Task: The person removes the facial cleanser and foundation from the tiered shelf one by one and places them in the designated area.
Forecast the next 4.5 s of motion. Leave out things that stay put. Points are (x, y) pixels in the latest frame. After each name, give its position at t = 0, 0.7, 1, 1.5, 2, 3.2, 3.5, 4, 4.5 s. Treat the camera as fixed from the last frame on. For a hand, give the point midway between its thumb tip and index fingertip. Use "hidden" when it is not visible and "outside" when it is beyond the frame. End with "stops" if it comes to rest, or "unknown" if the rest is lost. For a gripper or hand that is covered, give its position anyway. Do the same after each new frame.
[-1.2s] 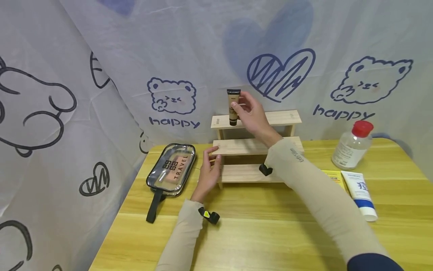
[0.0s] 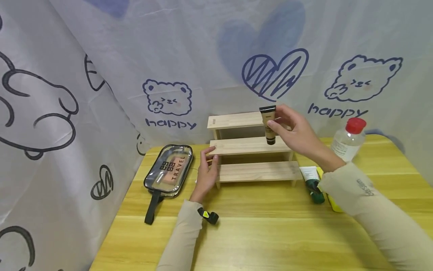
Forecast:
beige foundation tube with black cap: (269, 125) (296, 139) (303, 148) (308, 162) (316, 180) (326, 220) (328, 227) (328, 230) hidden
right hand: (263, 121) (288, 133) (295, 143) (301, 157) (309, 171) (316, 203) (316, 209) (318, 211) unknown

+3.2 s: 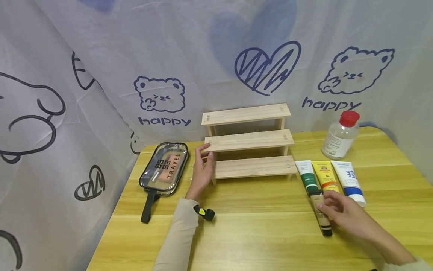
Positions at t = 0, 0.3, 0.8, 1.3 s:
beige foundation tube with black cap: (321, 213) (323, 220) (324, 223) hidden

